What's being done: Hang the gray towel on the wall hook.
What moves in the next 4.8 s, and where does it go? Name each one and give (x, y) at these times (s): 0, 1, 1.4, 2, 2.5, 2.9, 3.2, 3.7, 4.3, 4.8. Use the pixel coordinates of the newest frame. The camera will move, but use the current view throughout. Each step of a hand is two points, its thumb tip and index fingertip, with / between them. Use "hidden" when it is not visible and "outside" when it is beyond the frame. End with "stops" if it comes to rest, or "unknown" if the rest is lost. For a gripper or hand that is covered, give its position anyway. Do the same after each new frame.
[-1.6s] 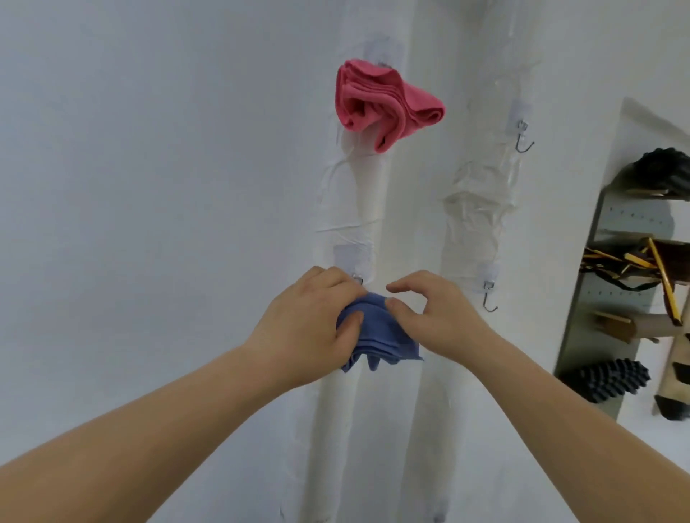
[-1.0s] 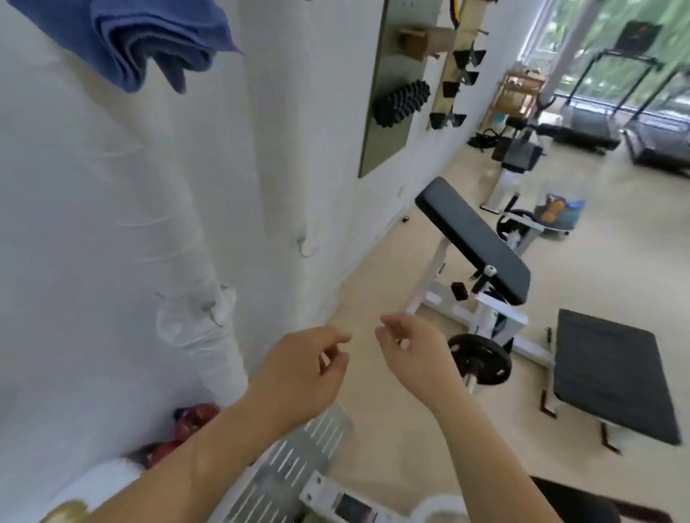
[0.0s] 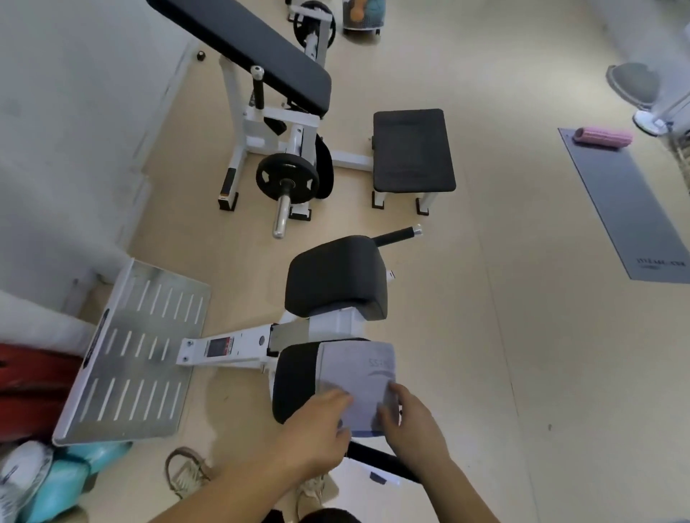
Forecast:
gray towel with lettering: (357, 383) (269, 408) outside hidden hidden hidden hidden hidden hidden hidden
left hand: (353, 423)/(358, 394) (268, 374)/(254, 302) outside unknown
right hand: (384, 402)/(387, 384) (273, 370)/(273, 359) outside unknown

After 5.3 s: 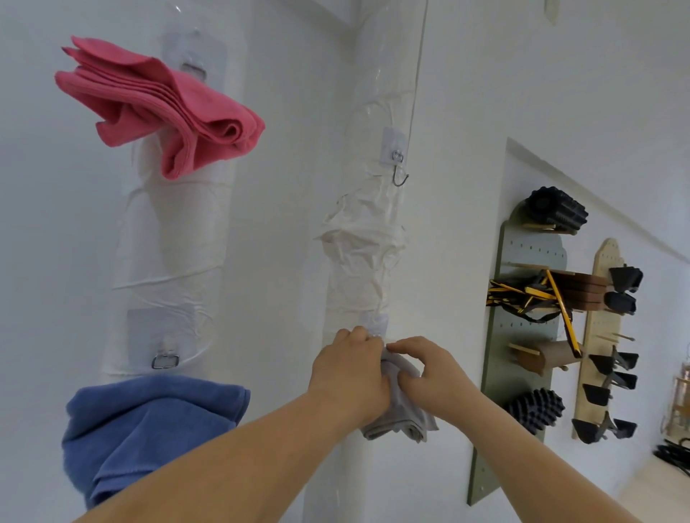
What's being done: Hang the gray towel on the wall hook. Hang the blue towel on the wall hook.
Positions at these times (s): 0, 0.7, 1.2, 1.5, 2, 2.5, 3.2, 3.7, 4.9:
left hand: (388, 359)/(382, 342) outside unknown
right hand: (403, 372)/(384, 347) outside unknown

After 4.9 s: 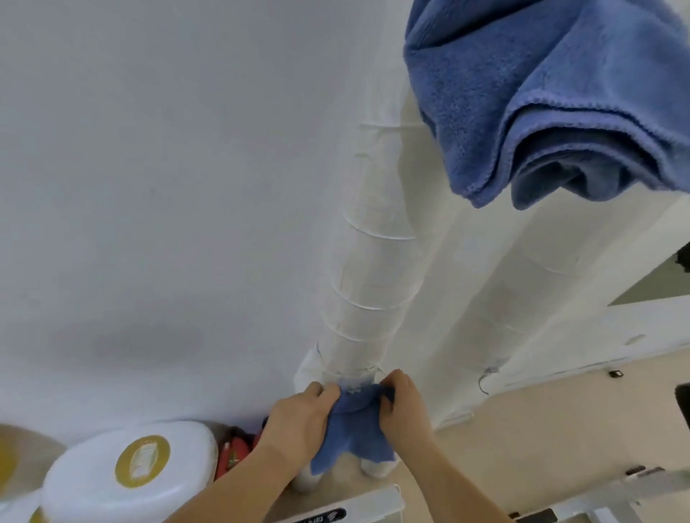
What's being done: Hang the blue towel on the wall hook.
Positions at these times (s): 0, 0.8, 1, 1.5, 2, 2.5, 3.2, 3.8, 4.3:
blue towel: (355, 425) (359, 438) (359, 436) (357, 436) (363, 435) (352, 438) (353, 439) (354, 431) (357, 426)
left hand: (332, 412)/(337, 395) (349, 461)/(343, 428) (350, 438)/(347, 394) (342, 430)/(348, 406) (346, 426)/(347, 397) (343, 407)/(342, 396) (341, 462)/(339, 437) (339, 428)/(339, 424) (350, 427)/(340, 403)
right hand: (386, 399)/(384, 396) (364, 432)/(356, 416) (362, 445)/(359, 420) (356, 436)/(352, 429) (355, 437)/(362, 404) (368, 410)/(360, 400) (369, 425)/(358, 414) (364, 438)/(350, 414) (355, 438)/(359, 398)

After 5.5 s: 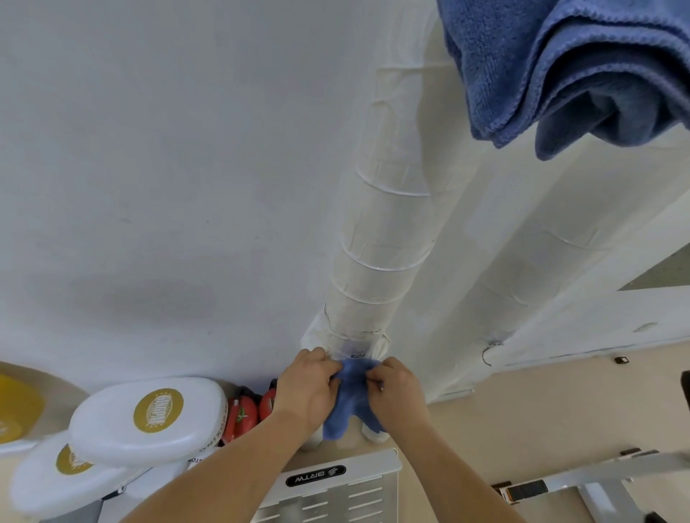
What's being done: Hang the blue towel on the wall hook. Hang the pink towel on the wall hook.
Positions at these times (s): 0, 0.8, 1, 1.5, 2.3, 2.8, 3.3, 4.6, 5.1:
blue towel: (351, 395) (356, 402) (356, 398) (363, 395) (352, 387) (346, 380) stops
left hand: (338, 368)/(341, 372) (350, 368)/(354, 366) (349, 367)/(353, 364) (354, 381)/(355, 375) (324, 390)/(323, 376) outside outside outside (489, 481)/(486, 467)
right hand: (371, 378)/(364, 381) (365, 373)/(355, 375) (370, 376)/(363, 375) (372, 381)/(365, 377) (381, 390)/(378, 374) outside outside outside (551, 501)/(567, 501)

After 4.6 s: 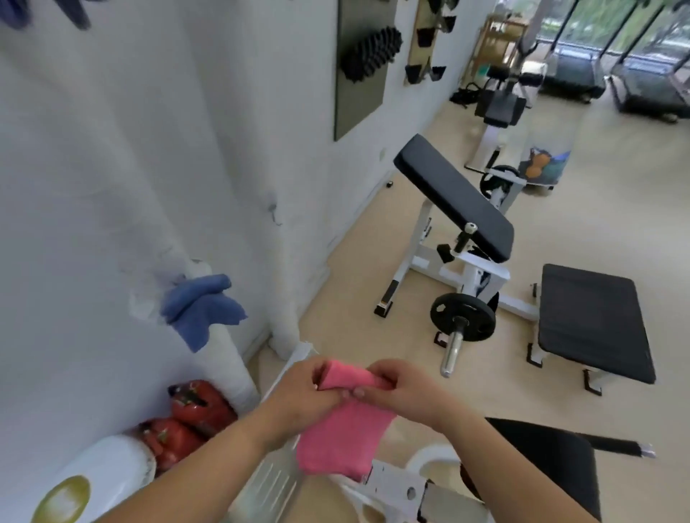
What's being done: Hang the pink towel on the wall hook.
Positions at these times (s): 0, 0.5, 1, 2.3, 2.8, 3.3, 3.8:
pink towel: (345, 423) (291, 257) (290, 198) (278, 211) stops
left hand: (350, 394)/(349, 383) (269, 251)/(265, 247) (265, 195)/(268, 190) (280, 219)/(272, 208) (278, 213)/(269, 203) (275, 212)/(274, 212) (282, 219)/(276, 206)
right hand: (356, 390)/(363, 383) (294, 230)/(306, 227) (298, 187)/(294, 183) (286, 220)/(278, 217) (287, 224)/(272, 212) (285, 219)/(278, 218) (285, 220)/(273, 216)

